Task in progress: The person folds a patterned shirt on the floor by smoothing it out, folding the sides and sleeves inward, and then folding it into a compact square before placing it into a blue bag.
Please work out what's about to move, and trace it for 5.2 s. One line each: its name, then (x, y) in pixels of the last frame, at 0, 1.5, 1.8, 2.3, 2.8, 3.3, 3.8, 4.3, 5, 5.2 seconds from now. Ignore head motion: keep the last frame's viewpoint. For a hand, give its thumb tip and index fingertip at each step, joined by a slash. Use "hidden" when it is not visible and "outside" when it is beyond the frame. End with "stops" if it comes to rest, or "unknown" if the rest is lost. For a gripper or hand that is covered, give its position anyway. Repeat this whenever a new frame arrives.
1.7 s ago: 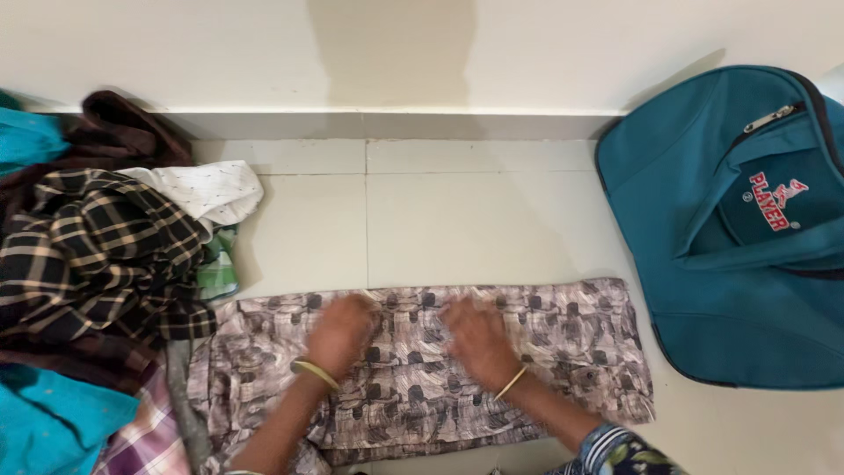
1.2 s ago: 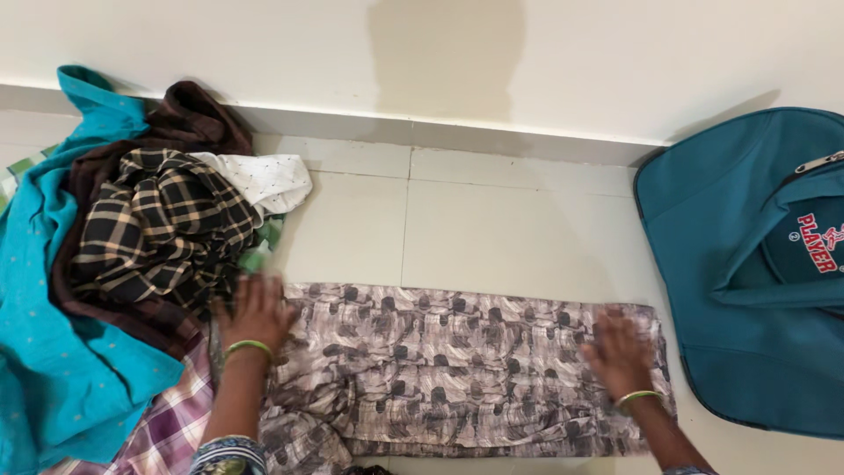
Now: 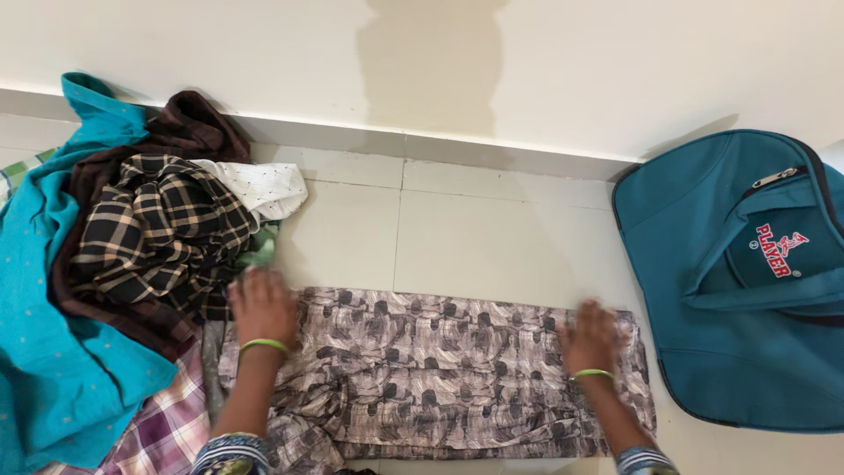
left hand: (289, 297)/(274, 272) (368, 407)/(355, 344) (298, 353)/(256, 322) (262, 430)/(246, 404) (291, 365)/(290, 372) (380, 425)/(366, 368) (401, 419)/(388, 367) (421, 446)/(424, 425) outside/(456, 456) (453, 469)/(452, 454)
right hand: (560, 323)/(586, 297) (506, 386)/(517, 337) (560, 383)/(584, 351) (504, 413)/(508, 382) (495, 430)/(493, 407) (449, 473)/(454, 405) (467, 413)/(463, 407) (494, 377)/(501, 406) (510, 391)/(506, 384) (490, 405)/(501, 359)

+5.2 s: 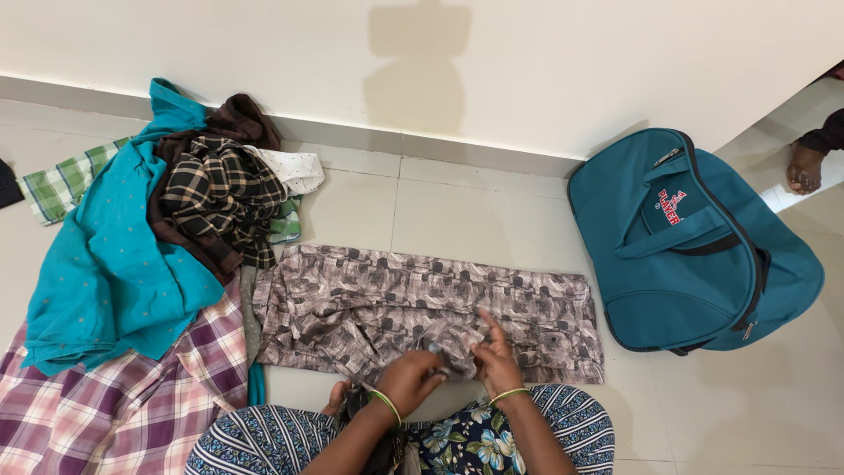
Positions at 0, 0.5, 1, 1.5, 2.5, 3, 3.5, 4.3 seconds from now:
left hand: (441, 381)/(441, 371) (439, 372)/(438, 370) (434, 378)/(435, 370) (433, 374)/(431, 360) (426, 365)/(422, 359) (433, 368)/(431, 363) stops
right hand: (471, 344)/(479, 309) (461, 358)/(457, 345) (460, 346)/(461, 345) (449, 364)/(446, 354) (446, 363)/(444, 355) (446, 364)/(444, 359) (447, 366)/(446, 363) (444, 373)/(443, 368)

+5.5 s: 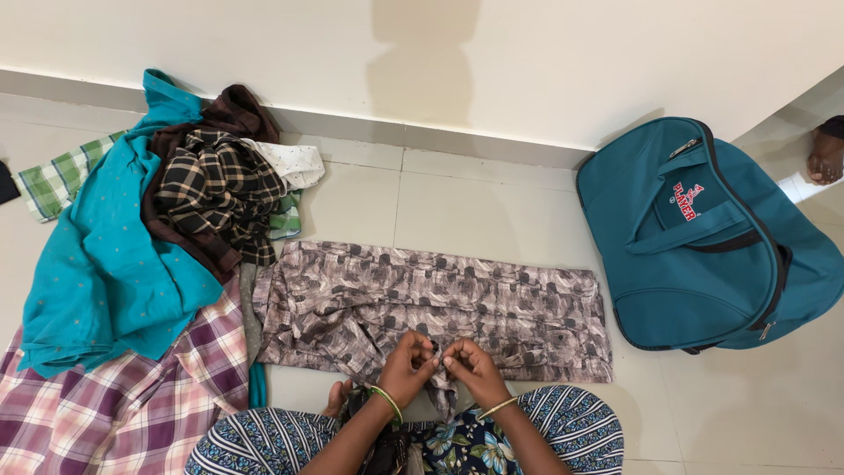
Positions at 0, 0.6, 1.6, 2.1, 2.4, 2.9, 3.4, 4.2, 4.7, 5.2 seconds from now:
left hand: (436, 362)/(427, 346) (437, 372)/(427, 347) (419, 360)/(407, 339) (429, 367)/(415, 363) (434, 374)/(415, 384) (449, 368)/(430, 375) (374, 356)/(369, 336) (348, 350)/(357, 333) (319, 311)/(325, 300) (304, 333)/(293, 310)
right hand: (447, 361)/(447, 359) (445, 365)/(444, 360) (449, 374)/(446, 357) (466, 370)/(459, 356) (472, 368)/(478, 359) (465, 376)/(475, 386) (513, 352)/(509, 359) (524, 371)/(542, 379) (560, 390)/(562, 385) (558, 391)/(544, 381)

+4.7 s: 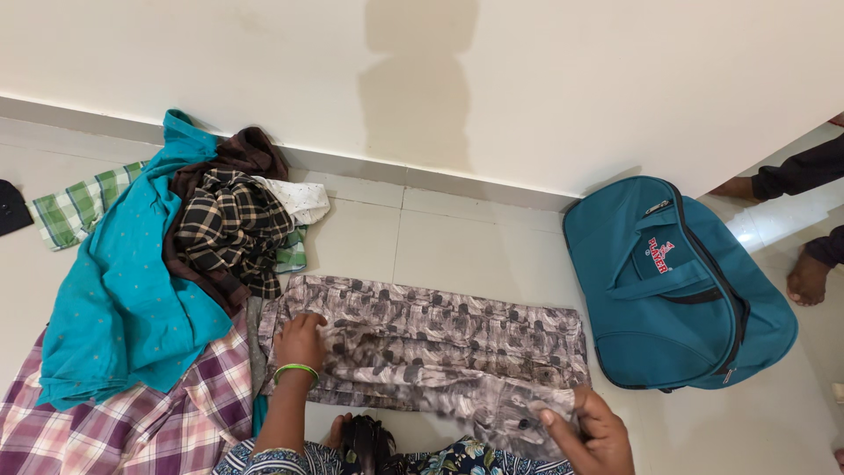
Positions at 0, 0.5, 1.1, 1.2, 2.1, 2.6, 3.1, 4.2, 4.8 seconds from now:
left hand: (317, 334)/(323, 323) (302, 355)/(292, 333) (320, 341)/(321, 314) (321, 342)/(326, 317) (324, 313)/(321, 312) (324, 298)/(321, 288) (399, 373)/(403, 339) (342, 321)/(335, 310) (369, 339)/(363, 309)
right hand: (548, 415)/(549, 410) (545, 416)/(533, 406) (568, 345)/(565, 335) (570, 340)/(572, 327) (548, 347)/(549, 333) (559, 348)/(558, 334) (530, 361)/(533, 339) (509, 343)/(517, 319) (476, 354)/(485, 322)

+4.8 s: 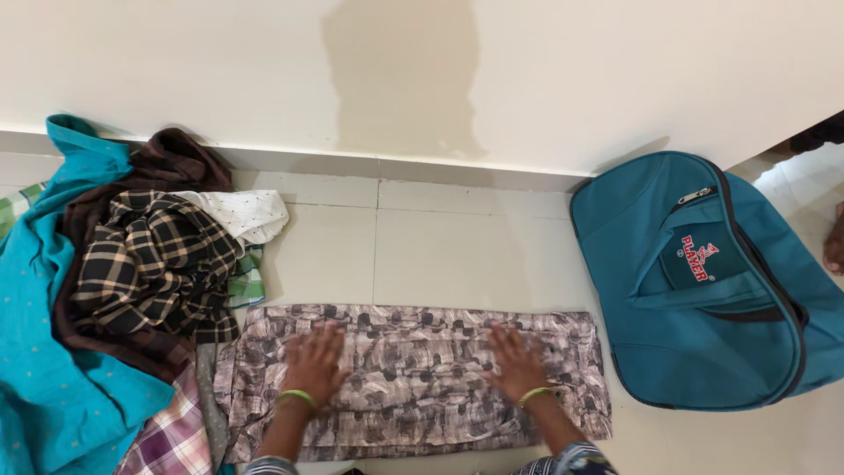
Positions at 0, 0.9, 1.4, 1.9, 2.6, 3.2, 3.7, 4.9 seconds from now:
grey-mauve patterned shirt: (414, 380) (435, 371) (444, 329) (421, 315) (395, 319) (397, 316) (400, 318) (373, 287)
left hand: (351, 368)/(342, 329) (381, 379)/(362, 335) (437, 343)/(430, 304) (419, 355)/(415, 315) (436, 417)/(430, 379) (437, 449)/(412, 450) (441, 465)/(435, 448) (404, 395)/(388, 359)
right hand: (480, 370)/(488, 328) (531, 404)/(536, 361) (538, 422)/(534, 370) (485, 404)/(487, 354) (465, 413)/(467, 372) (489, 427)/(508, 406) (503, 421)/(502, 387) (441, 356)/(440, 324)

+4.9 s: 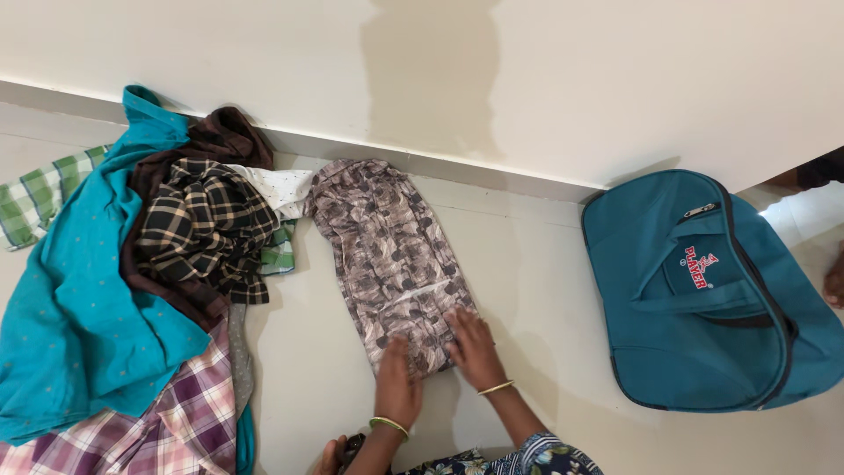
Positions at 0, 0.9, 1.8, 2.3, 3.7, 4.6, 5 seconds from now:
grey-mauve patterned shirt: (393, 270) (395, 274) (418, 339) (423, 345) (423, 338) stops
left hand: (412, 374)/(400, 339) (407, 392)/(404, 354) (389, 463)/(392, 447) (384, 377)/(357, 353) (359, 357)/(349, 351) (357, 341)/(353, 352) (377, 345)/(370, 358)
right hand: (450, 343)/(451, 312) (453, 375)/(444, 333) (466, 447)/(466, 434) (483, 373)/(485, 367) (486, 353)/(488, 352) (488, 338)/(491, 347) (489, 345)/(492, 353)

